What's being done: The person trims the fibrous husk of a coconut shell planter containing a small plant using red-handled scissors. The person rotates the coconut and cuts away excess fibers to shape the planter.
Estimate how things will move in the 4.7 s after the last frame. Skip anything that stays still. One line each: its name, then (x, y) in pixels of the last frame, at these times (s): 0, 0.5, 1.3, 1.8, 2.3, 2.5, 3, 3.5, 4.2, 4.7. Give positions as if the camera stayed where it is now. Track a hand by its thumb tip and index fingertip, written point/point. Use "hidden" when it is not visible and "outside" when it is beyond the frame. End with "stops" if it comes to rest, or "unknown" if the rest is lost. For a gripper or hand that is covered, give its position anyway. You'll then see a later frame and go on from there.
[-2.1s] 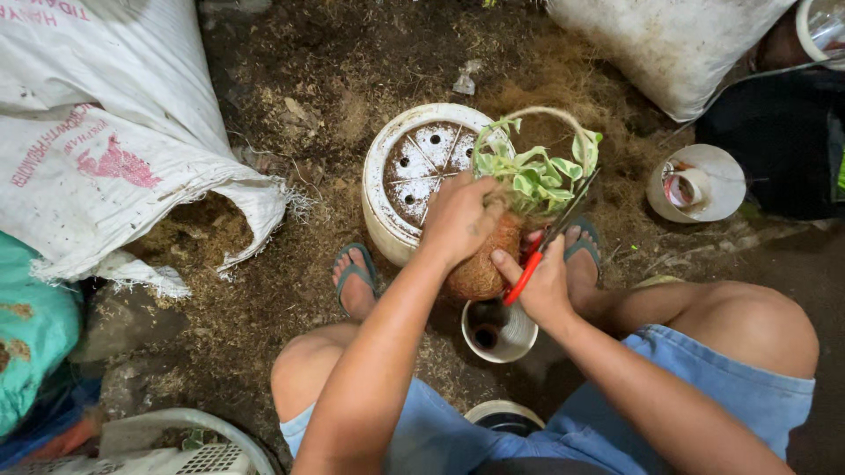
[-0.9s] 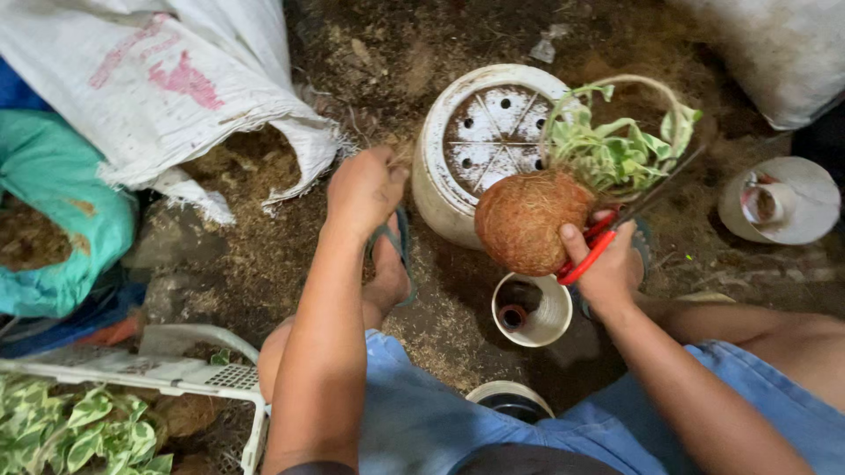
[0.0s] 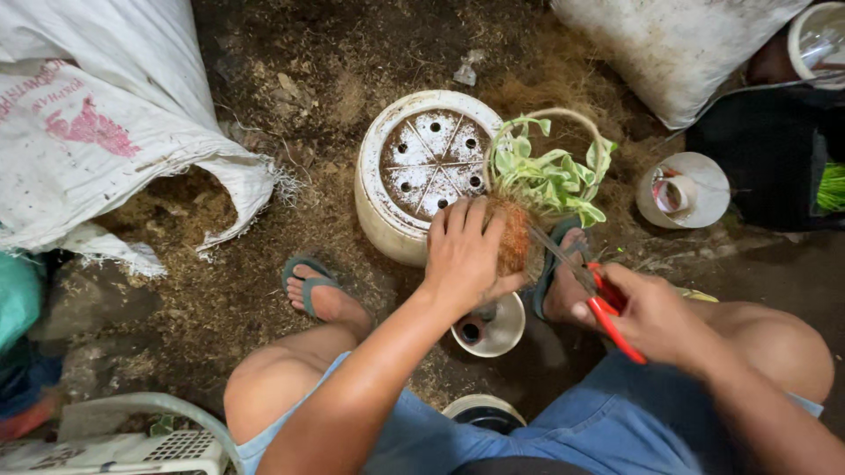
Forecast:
red-handled scissors: (586, 281) (590, 265) (597, 255) (582, 254) (583, 261) (588, 267) (578, 256) (580, 253) (577, 243) (577, 242)
left hand: (519, 280)/(498, 209) (521, 285)/(501, 213) (517, 289)/(492, 212) (515, 289)/(495, 205) (513, 293)/(494, 209) stops
right hand: (579, 311)/(600, 291) (578, 295)/(615, 276) (593, 281)/(611, 240) (575, 280)/(602, 245) (580, 289)/(611, 259) (579, 292)/(611, 259) (574, 282)/(594, 248) (581, 278)/(607, 253) (583, 267)/(601, 231) (583, 264)/(601, 232)

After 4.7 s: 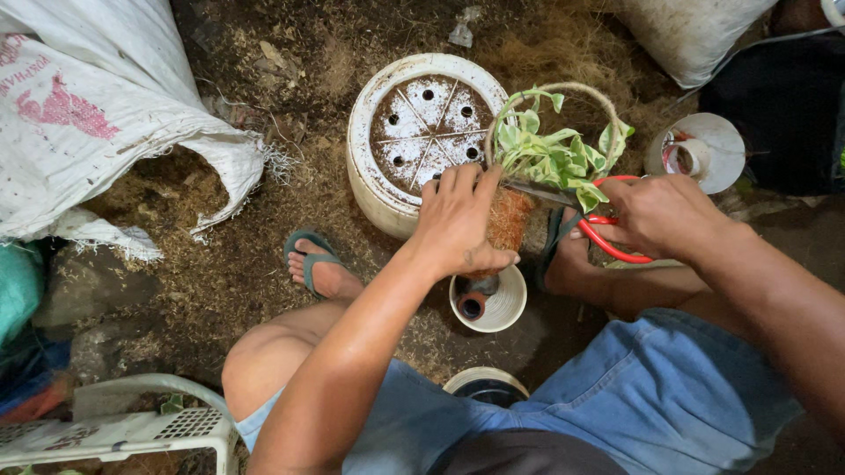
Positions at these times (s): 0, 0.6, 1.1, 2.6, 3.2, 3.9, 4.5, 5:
red-handled scissors: (584, 206) (605, 233) (601, 242) (583, 235) (588, 239) (586, 245) (586, 242) (594, 244)
left hand: (511, 265)/(491, 165) (510, 257)/(479, 157) (513, 256)/(485, 162) (516, 257)/(494, 166) (516, 254)/(493, 164) (514, 260)/(494, 173) (515, 262)/(493, 179) (516, 263)/(496, 181)
right hand: (590, 230)/(610, 194) (600, 261)/(608, 259) (591, 261)/(606, 276) (561, 259)/(606, 250) (565, 261)/(590, 261) (576, 266)/(594, 285) (576, 255)/(600, 287) (588, 250)/(614, 293)

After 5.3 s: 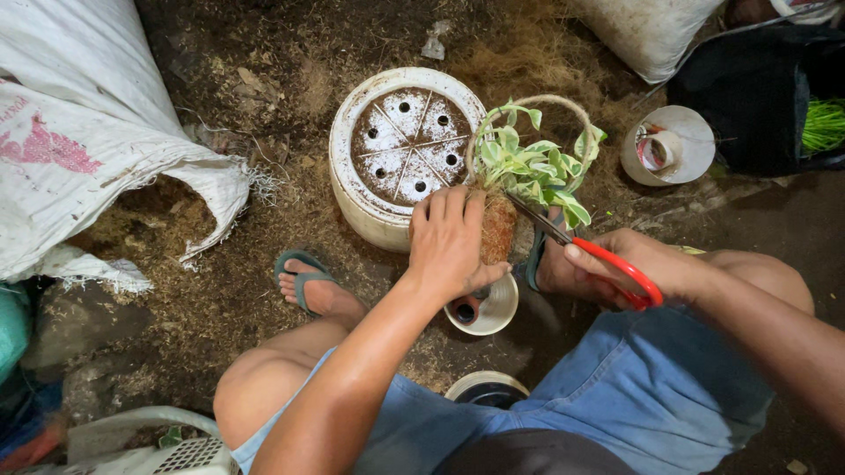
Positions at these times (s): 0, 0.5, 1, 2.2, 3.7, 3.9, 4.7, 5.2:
coconut fiber planter with variegated plant: (490, 220) (492, 219) (471, 211) (494, 135) (512, 147) (511, 152) (527, 135) (497, 130)
red-handled scissors: (570, 241) (576, 246) (588, 270) (590, 143) (438, 220) (439, 221) (446, 206) (558, 207)
left hand: (502, 269)/(475, 191) (503, 270)/(476, 191) (491, 241)/(440, 173) (416, 153)/(399, 93) (354, 99)/(357, 97) (381, 115)/(351, 73) (345, 113)/(303, 80) (450, 128)/(424, 92)
right hand: (566, 249)/(590, 286) (572, 262)/(592, 290) (563, 284)/(572, 283) (609, 100)/(514, 102) (541, 136)/(479, 131) (544, 133)/(480, 126) (556, 131)/(497, 117) (536, 134)/(480, 118)

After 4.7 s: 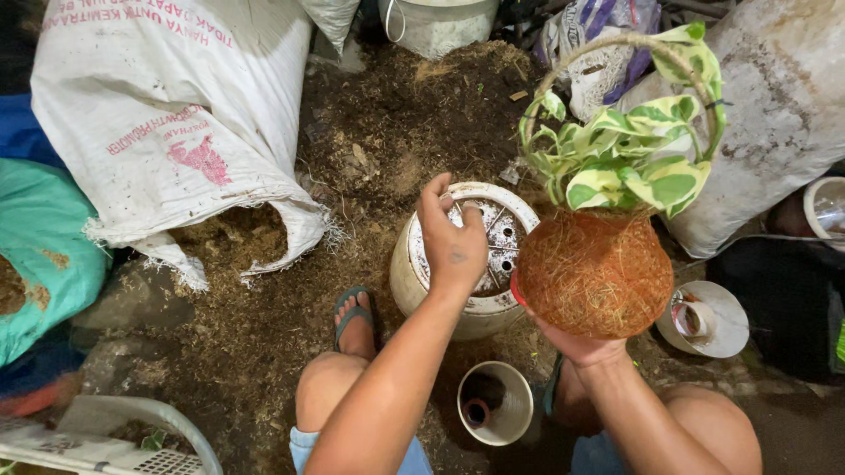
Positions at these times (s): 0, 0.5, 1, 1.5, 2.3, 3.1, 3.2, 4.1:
coconut fiber planter with variegated plant: (597, 259) (576, 248) (498, 250) (491, 263) (488, 268) (493, 272) stops
red-handled scissors: (518, 293) (612, 319) (571, 273) (562, 278) (541, 279) (518, 317) (516, 316) (507, 309)
left hand: (468, 205)/(446, 177) (551, 235)/(524, 207) (490, 240)/(475, 222) (498, 257)/(479, 220) (499, 237)/(494, 231) (487, 230)/(484, 228) stops
right hand: (620, 261)/(576, 239) (605, 259)/(563, 236) (546, 281)/(542, 273) (529, 296)/(538, 280) (512, 296)/(525, 281) (542, 308)/(497, 348) (539, 308)/(497, 350) (533, 303)/(488, 332)

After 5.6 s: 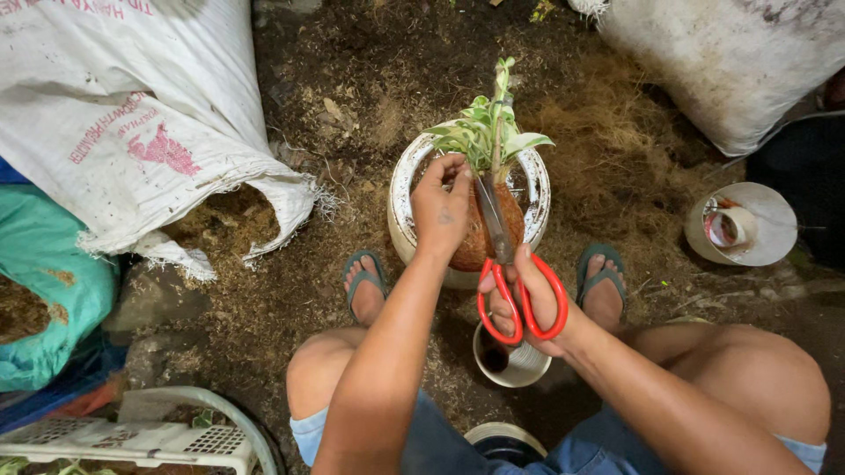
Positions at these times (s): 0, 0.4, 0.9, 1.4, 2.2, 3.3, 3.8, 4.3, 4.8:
red-handled scissors: (506, 255) (501, 247) (497, 247) (512, 255) (504, 253) (537, 262) (565, 220) (541, 227) (554, 236)
left hand: (467, 170)/(465, 159) (459, 170)/(458, 158) (455, 170)/(455, 159) (455, 171)/(455, 157) (462, 166)/(459, 166) (454, 167)/(447, 155) (475, 179)/(454, 165) (496, 182)/(489, 173) (489, 181)/(482, 186)
right hand: (530, 246)/(487, 290) (524, 237)/(485, 284) (521, 237)/(489, 282) (537, 244)/(493, 287) (523, 250)/(491, 290) (528, 278)/(510, 284) (533, 224)/(548, 223) (501, 240)/(525, 235) (525, 246)/(529, 251)

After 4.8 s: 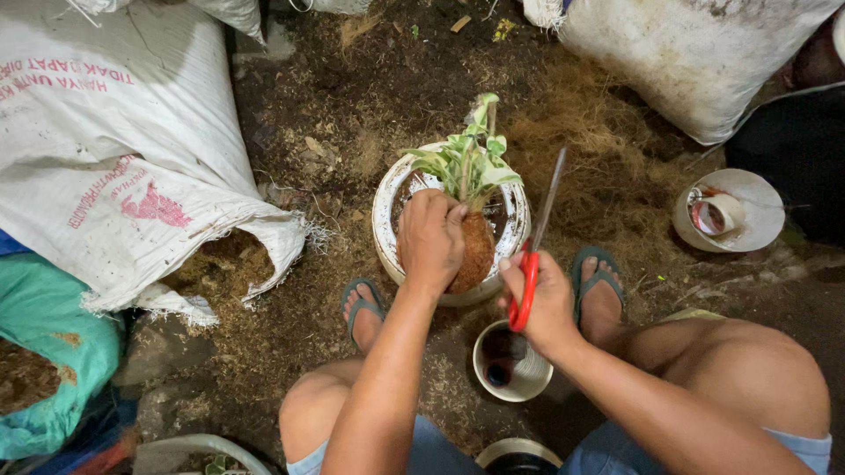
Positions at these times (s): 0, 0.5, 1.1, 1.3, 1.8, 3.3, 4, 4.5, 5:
coconut fiber planter with variegated plant: (465, 240) (463, 239) (463, 237) (462, 237) (462, 236) (508, 196) (468, 212) (477, 211) (478, 225)
red-handled scissors: (532, 253) (489, 291) (489, 276) (489, 278) (489, 282) (585, 204) (537, 207) (618, 233) (576, 260)
left hand: (462, 207)/(457, 212) (449, 202)/(445, 203) (447, 201)/(443, 204) (441, 196)/(440, 201) (434, 194)/(434, 198) (492, 239)/(431, 171) (488, 247)/(435, 200) (508, 241)/(470, 190) (507, 268)/(469, 198)
right hand: (505, 266)/(510, 270) (495, 298)/(482, 330) (495, 275)/(484, 310) (497, 278)/(482, 313) (487, 285)/(482, 317) (557, 179)/(530, 167) (512, 210)/(510, 207) (597, 244)/(602, 251) (568, 266)/(579, 295)

